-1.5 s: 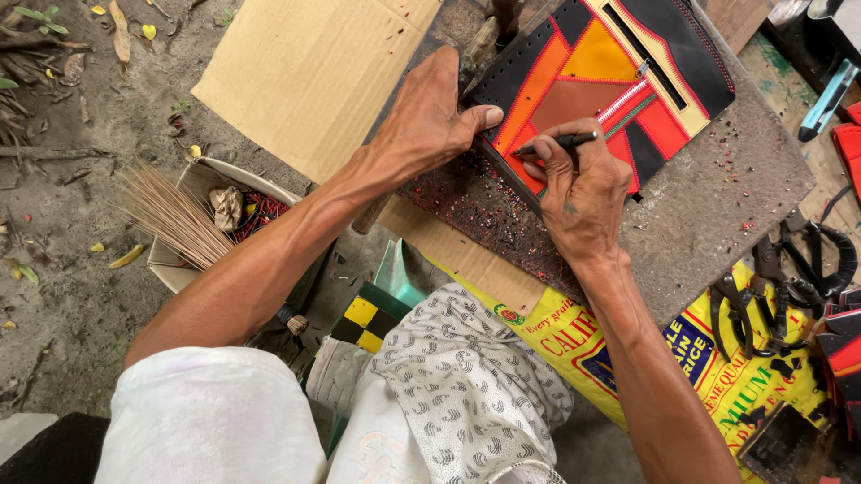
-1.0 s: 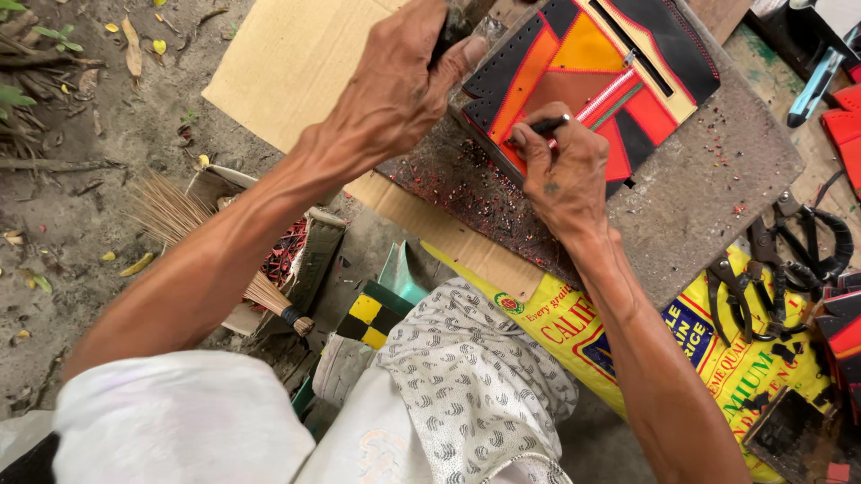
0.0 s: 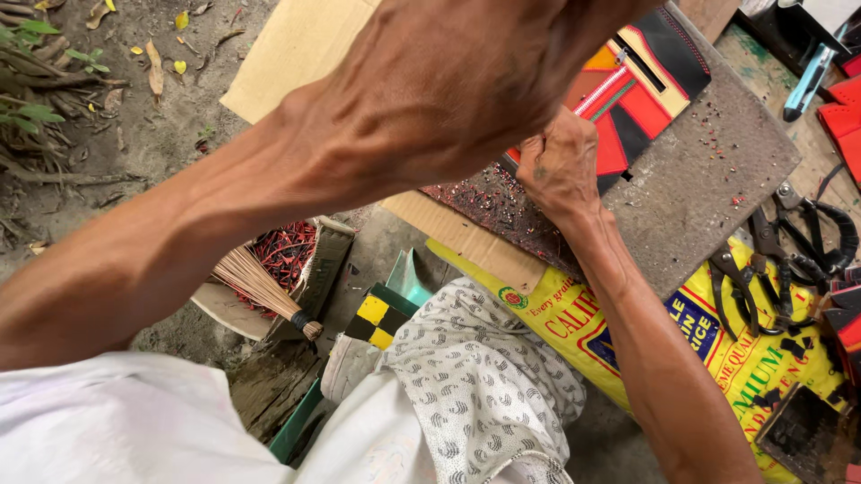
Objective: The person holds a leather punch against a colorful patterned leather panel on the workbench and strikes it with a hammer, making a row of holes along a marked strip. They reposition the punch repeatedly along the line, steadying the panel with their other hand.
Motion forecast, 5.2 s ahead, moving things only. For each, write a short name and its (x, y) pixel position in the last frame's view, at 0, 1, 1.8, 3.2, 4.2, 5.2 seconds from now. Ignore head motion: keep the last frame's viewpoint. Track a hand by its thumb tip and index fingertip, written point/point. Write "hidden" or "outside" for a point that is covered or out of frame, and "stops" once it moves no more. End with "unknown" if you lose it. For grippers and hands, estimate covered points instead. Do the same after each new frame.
ball-peen hammer with wooden handle: (537, 55) (523, 66) (558, 60) (534, 73) hidden (539, 90)
black metal leather punch: (540, 114) (550, 114) (539, 123) (553, 126) (545, 130) (560, 134)
left hand: (595, 37)/(578, 23) (491, 107)/(455, 82) (516, 99)/(479, 77) (506, 117)/(457, 99) (559, 65)/(572, 27) (511, 132)/(464, 116)
right hand: (529, 123)/(526, 124) (529, 114)/(533, 113) (521, 121)/(530, 128) (531, 127)/(538, 133) (528, 131)/(538, 137) (540, 137)/(547, 144)

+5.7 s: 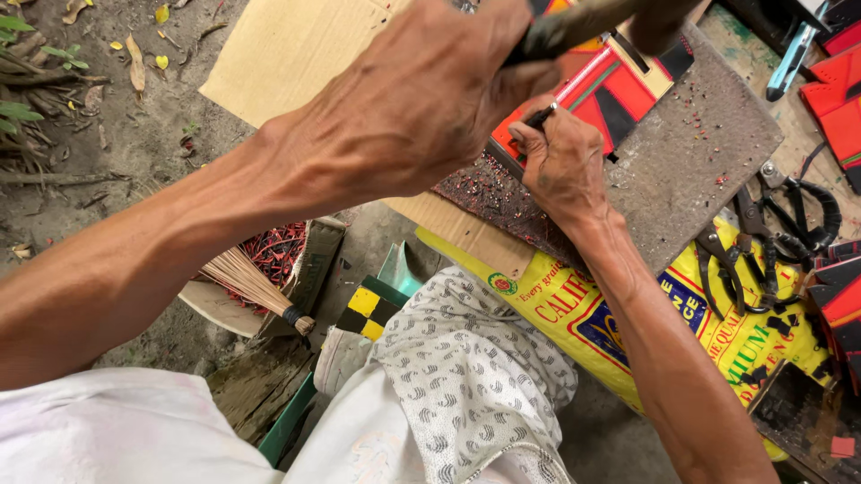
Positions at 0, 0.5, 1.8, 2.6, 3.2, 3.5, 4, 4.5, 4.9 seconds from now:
ball-peen hammer with wooden handle: (572, 27) hidden (520, 86) (556, 98) (573, 54) (536, 109) (479, 123) stops
black metal leather punch: (535, 120) (533, 120) (539, 128) (541, 136) (537, 134) (535, 134) (558, 129) (563, 143) (559, 144)
left hand: (534, 81)/(495, 55) (535, 58)/(520, 39) (495, 127)/(444, 112) (524, 131)/(481, 114) (519, 104)/(488, 92) (505, 120)/(472, 121) (457, 152)/(425, 145) stops
right hand: (516, 120)/(527, 125) (513, 123)/(528, 127) (523, 126)/(535, 130) (526, 139)/(532, 132) (519, 135)/(535, 138) (518, 142)/(530, 135) (530, 130)/(545, 142) (549, 136)/(543, 148) (541, 141)/(541, 152)

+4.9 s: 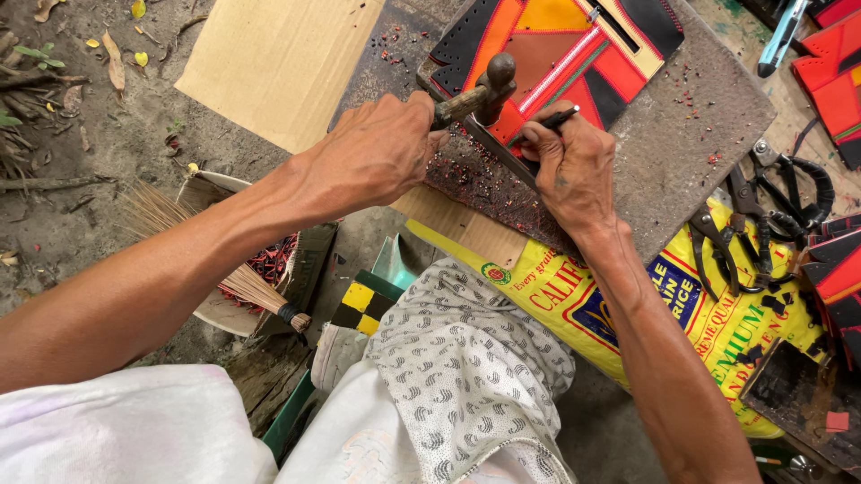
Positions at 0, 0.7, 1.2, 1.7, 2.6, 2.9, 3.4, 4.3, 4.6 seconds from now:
ball-peen hammer with wooden handle: (461, 105) (554, 61) (510, 79) (483, 91) (468, 113) (469, 113) (471, 112) (540, 102) (540, 99)
left hand: (439, 139)/(406, 132) (529, 105)/(493, 85) (547, 60)/(554, 35) (460, 130)/(423, 125) (444, 147)/(415, 139) (445, 149)/(416, 139) (452, 142)/(416, 137) (511, 144)/(468, 122) (514, 130)/(470, 115)
right hand: (529, 121)/(529, 133) (516, 124)/(528, 132) (514, 123)/(528, 133) (521, 127)/(529, 128) (542, 125)/(539, 138) (534, 128)/(536, 138) (538, 125)/(539, 132) (519, 140)/(532, 136) (516, 136)/(532, 128)

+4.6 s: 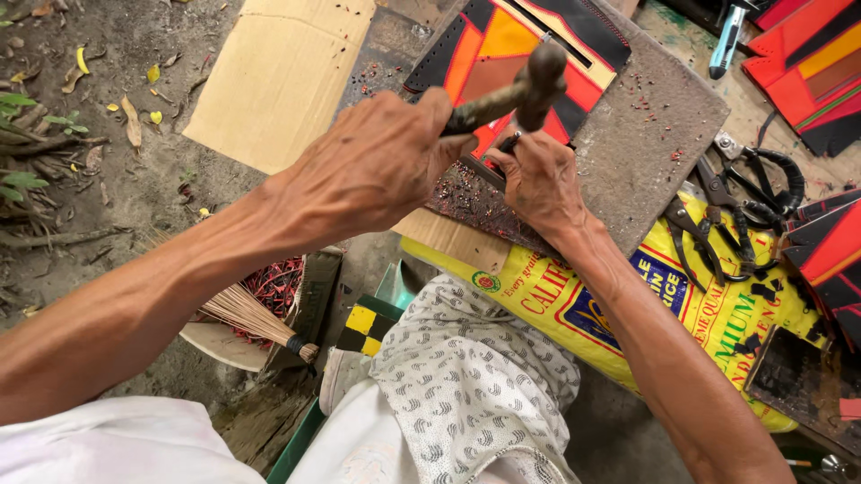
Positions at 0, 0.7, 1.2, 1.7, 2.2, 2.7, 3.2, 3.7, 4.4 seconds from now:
ball-peen hammer with wooden handle: (490, 106) (448, 135) (447, 138) (444, 141) (443, 137) (443, 137) (440, 138) (441, 138) (448, 144)
black metal leather punch: (507, 144) (523, 140) (591, 171) (591, 147) (526, 137) (522, 137) (514, 142) (548, 135) (534, 141)
left hand: (470, 135)/(431, 126) (434, 163)/(405, 161) (431, 163)/(401, 160) (426, 168)/(398, 169) (426, 169)/(398, 165) (424, 168)/(397, 164) (422, 167)/(396, 164) (423, 169)/(397, 166) (433, 171)/(404, 166)
right hand: (487, 147)/(501, 139) (500, 139)/(511, 149) (589, 157)/(581, 168) (584, 133)/(575, 143) (508, 134)/(509, 142) (504, 136)/(507, 142) (496, 142)/(504, 146) (528, 135)/(528, 144) (515, 142)/(522, 147)

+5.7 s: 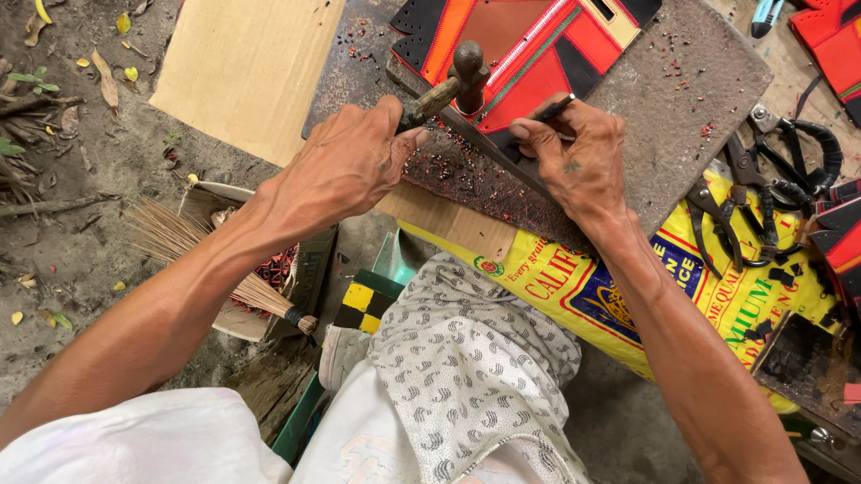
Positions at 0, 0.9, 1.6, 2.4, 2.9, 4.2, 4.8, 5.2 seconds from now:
ball-peen hammer with wooden handle: (433, 101) (631, 43) (510, 76) (441, 94) (440, 93) (434, 95) stops
black metal leather punch: (546, 114) hidden (527, 124) (536, 110) (544, 107) (538, 110) (539, 112) (525, 108)
left hand: (420, 135)/(383, 138) (554, 128)/(513, 88) (540, 69)/(551, 36) (421, 133)/(386, 127) (419, 131)/(386, 124) (412, 130)/(379, 129) stops
right hand: (520, 117)/(526, 130) (522, 129)/(524, 129) (506, 128)/(524, 129) (509, 115)/(535, 127) (524, 108)/(522, 116) (516, 116)/(517, 124) (515, 113)/(514, 120) (506, 111)/(506, 119)

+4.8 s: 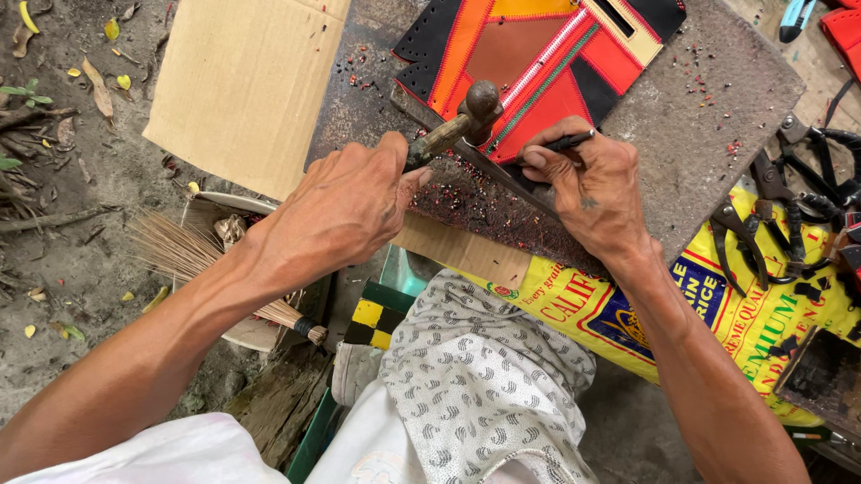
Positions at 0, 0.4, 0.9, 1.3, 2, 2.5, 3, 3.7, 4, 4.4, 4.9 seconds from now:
ball-peen hammer with wooden handle: (444, 136) (444, 137) (443, 139) (444, 138) (483, 124) (555, 140) (520, 155) (560, 96) (454, 133) (440, 135) (439, 136)
black metal leather punch: (560, 145) (545, 141) (545, 144) (548, 150) (544, 145) (536, 147) (525, 152) (526, 144) (533, 145) (552, 135) (554, 142)
left hand: (422, 175)/(385, 173) (421, 178)/(385, 173) (421, 177)/(384, 174) (421, 178)/(385, 174) (453, 171)/(402, 163) (514, 202)/(462, 174) (499, 191)/(448, 175) (541, 193)/(481, 172) (438, 172)/(398, 171) (430, 173)/(390, 176) (428, 171)/(388, 179)
right hand: (534, 147)/(533, 152) (525, 145)/(525, 153) (526, 144)/(524, 154) (525, 149)/(527, 157) (536, 146)/(531, 146) (517, 156)/(523, 141) (509, 159)/(516, 142) (510, 155)/(522, 143) (513, 157)/(525, 148) (537, 140)/(539, 151) (542, 144)/(537, 158)

